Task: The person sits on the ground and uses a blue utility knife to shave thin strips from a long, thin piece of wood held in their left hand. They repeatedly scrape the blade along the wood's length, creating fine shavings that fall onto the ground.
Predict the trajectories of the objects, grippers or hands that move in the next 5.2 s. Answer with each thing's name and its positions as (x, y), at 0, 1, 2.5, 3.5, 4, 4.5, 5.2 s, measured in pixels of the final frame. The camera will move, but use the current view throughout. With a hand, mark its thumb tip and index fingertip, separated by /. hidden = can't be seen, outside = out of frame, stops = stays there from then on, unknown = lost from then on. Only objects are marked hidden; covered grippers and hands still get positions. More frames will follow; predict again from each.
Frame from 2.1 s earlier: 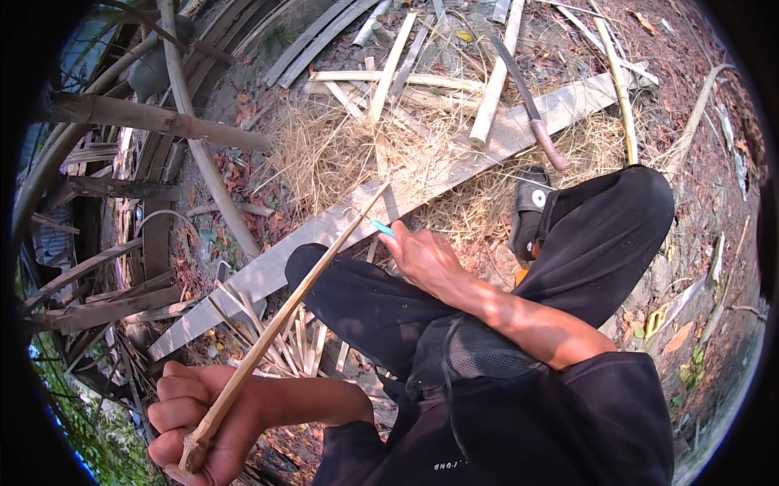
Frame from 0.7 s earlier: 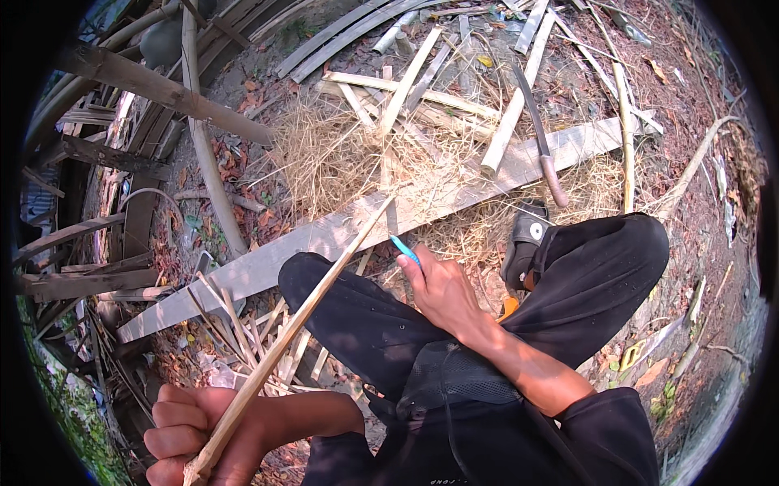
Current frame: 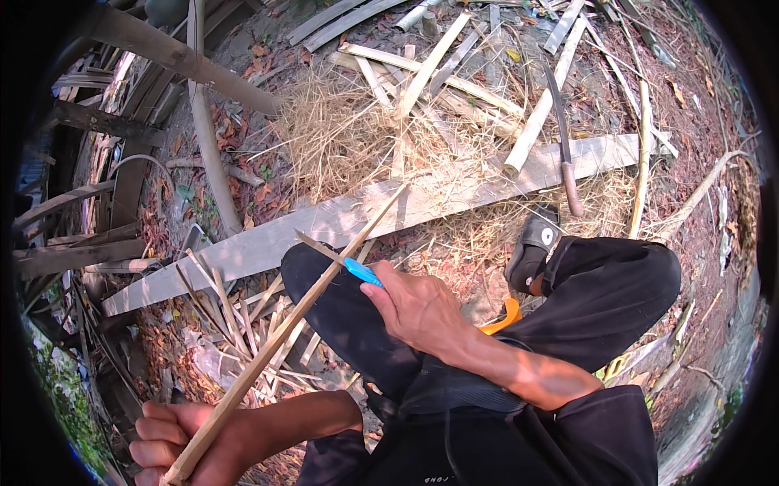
long thin wooden strip: (282, 330) (290, 357) (245, 407) outside outside (330, 460) (318, 448)
blue utility knife: (349, 265) (440, 238) (357, 277) (442, 258) (444, 261) (443, 262) (422, 254)
left hand: (158, 485)/(188, 471) outside/(204, 481) (175, 483)/(191, 455) outside outside outside outside
right hand: (372, 288)/(389, 282) (443, 245)/(456, 243) (374, 304)/(383, 296) (436, 245)/(440, 244) (446, 272)/(455, 271) (452, 280)/(465, 285) (427, 269)/(438, 269)

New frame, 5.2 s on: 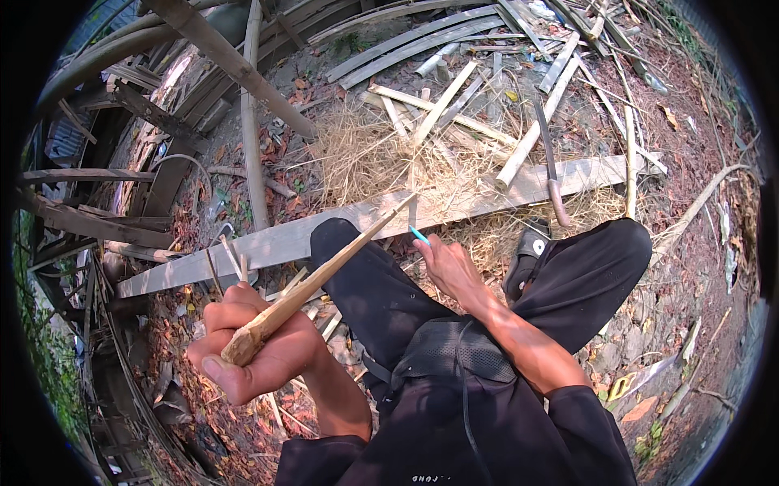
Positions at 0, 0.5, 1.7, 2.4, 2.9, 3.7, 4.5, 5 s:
long thin wooden strip: (314, 282) (310, 304) (319, 311) (321, 310) (342, 303) (341, 291) (318, 280) (337, 295)
blue utility knife: (415, 232) (405, 248) (394, 269) (398, 257) (369, 282) (414, 249) (370, 248) (386, 257)
left hand: (199, 355)/(232, 340) (221, 393)/(242, 368) (244, 420)/(260, 385) (250, 410)/(267, 372) (252, 412)/(268, 372) (224, 389)/(248, 364) (190, 361)/(221, 345) (222, 380)/(249, 354)
right hand: (418, 241)/(429, 249) (413, 265)/(428, 271) (409, 286)/(423, 294) (406, 273)/(418, 282) (385, 291)/(401, 297) (423, 260)/(434, 282) (381, 262)/(400, 279) (397, 270)/(415, 284)

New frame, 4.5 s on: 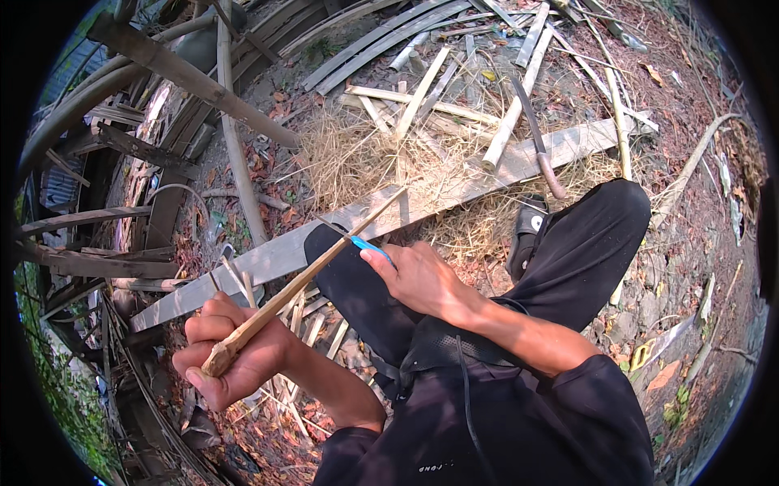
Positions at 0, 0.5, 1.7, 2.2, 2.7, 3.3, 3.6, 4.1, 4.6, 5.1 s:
long thin wooden strip: (301, 279) (317, 292) (322, 276) (347, 272) (334, 267) (310, 239) (306, 232) (308, 252) (314, 241) (311, 229)
blue utility knife: (358, 242) (375, 249) (370, 257) (431, 235) (433, 240) (428, 215) (398, 211) (382, 220) (410, 209) (442, 199)
left hand: (187, 371)/(216, 354) (212, 385)/(241, 359) (223, 398)/(242, 358) (258, 412)/(268, 351) (229, 399)/(242, 346) (156, 319)/(198, 320) (153, 305)/(191, 313) (161, 352)/(189, 339) (175, 298)/(198, 272) (162, 304)/(185, 279)
right hand: (370, 254)/(394, 269) (387, 261)/(410, 272) (388, 276)/(410, 289) (441, 241)/(458, 262) (430, 244)/(446, 268) (427, 221)/(440, 250) (403, 222)/(415, 246) (390, 229)/(413, 248) (400, 217)/(419, 219) (445, 206)/(452, 210)

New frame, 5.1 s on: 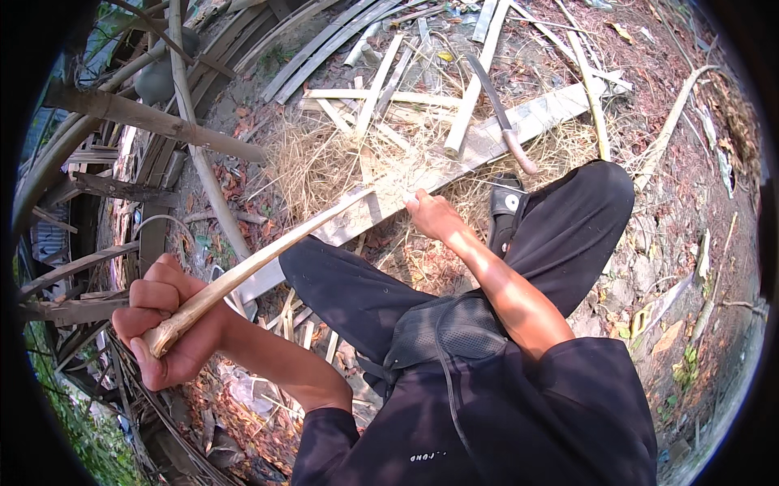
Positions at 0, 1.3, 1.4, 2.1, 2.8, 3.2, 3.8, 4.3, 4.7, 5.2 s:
long thin wooden strip: (253, 264) (265, 255) (267, 256) (255, 268) (246, 251) (253, 253) (241, 253) (247, 249) (249, 269) (261, 271)
blue utility knife: (408, 193) (399, 206) (399, 208) (342, 231) (274, 251) (384, 221) (286, 276) (274, 266) (359, 248) (285, 290)
left hand: (143, 352)/(158, 326) (134, 353)/(145, 339) (135, 355)/(147, 342) (144, 385)/(156, 336) (140, 350)/(158, 302) (147, 331)/(166, 292) (141, 316)/(162, 281) (138, 329)/(158, 290) (170, 298)/(173, 285) (185, 349)/(192, 308)
right hand: (410, 201)/(421, 202) (403, 213)/(414, 214) (403, 213)/(414, 215) (353, 244)/(368, 240) (310, 270)/(327, 262) (376, 238)/(390, 235) (324, 296)/(342, 284) (316, 303)/(337, 289) (396, 274)/(408, 265) (326, 322)/(336, 300)

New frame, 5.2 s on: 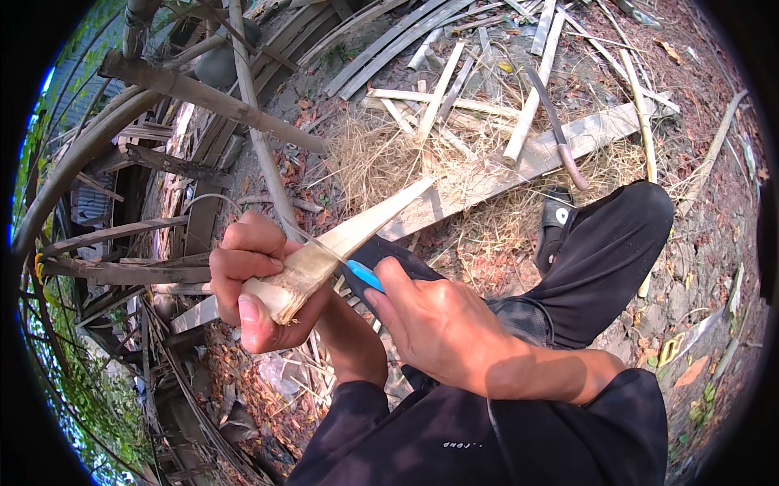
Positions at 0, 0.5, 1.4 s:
long thin wooden strip: (343, 239) (342, 234) (344, 218)
blue utility knife: (352, 266) (445, 220) (424, 211)
left hand: (258, 301)/(267, 267) (257, 269)/(258, 263) (212, 282)/(232, 264)
right hand: (386, 299)/(398, 280) (456, 254)/(467, 247) (433, 225)/(444, 224)

